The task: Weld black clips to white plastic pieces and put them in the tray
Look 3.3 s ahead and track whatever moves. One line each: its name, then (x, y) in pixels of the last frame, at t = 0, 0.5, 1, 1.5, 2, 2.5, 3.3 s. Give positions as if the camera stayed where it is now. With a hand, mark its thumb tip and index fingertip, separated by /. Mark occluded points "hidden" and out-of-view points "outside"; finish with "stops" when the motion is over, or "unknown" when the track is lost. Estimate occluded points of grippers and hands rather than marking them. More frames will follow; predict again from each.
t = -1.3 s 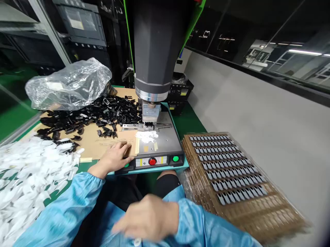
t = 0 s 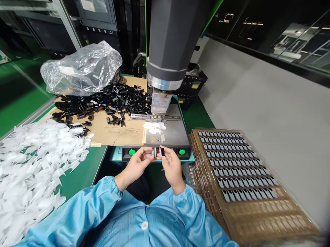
black clip with white plastic piece: (154, 152) (157, 160) (156, 161) (155, 162) (155, 165) (154, 166) (158, 167)
black clip with white plastic piece: (162, 152) (162, 161) (163, 162) (166, 164) (165, 166) (165, 167) hidden
left hand: (155, 157)/(154, 150) (157, 165)/(156, 159) (158, 166)/(156, 160) (154, 161)/(157, 156) (153, 162)/(158, 158) (153, 163)/(158, 158) (158, 169)/(159, 160)
right hand: (161, 155)/(162, 147) (161, 165)/(163, 156) (161, 165)/(164, 158) (168, 164)/(167, 155) (167, 166)/(165, 157) (165, 169)/(165, 159) unknown

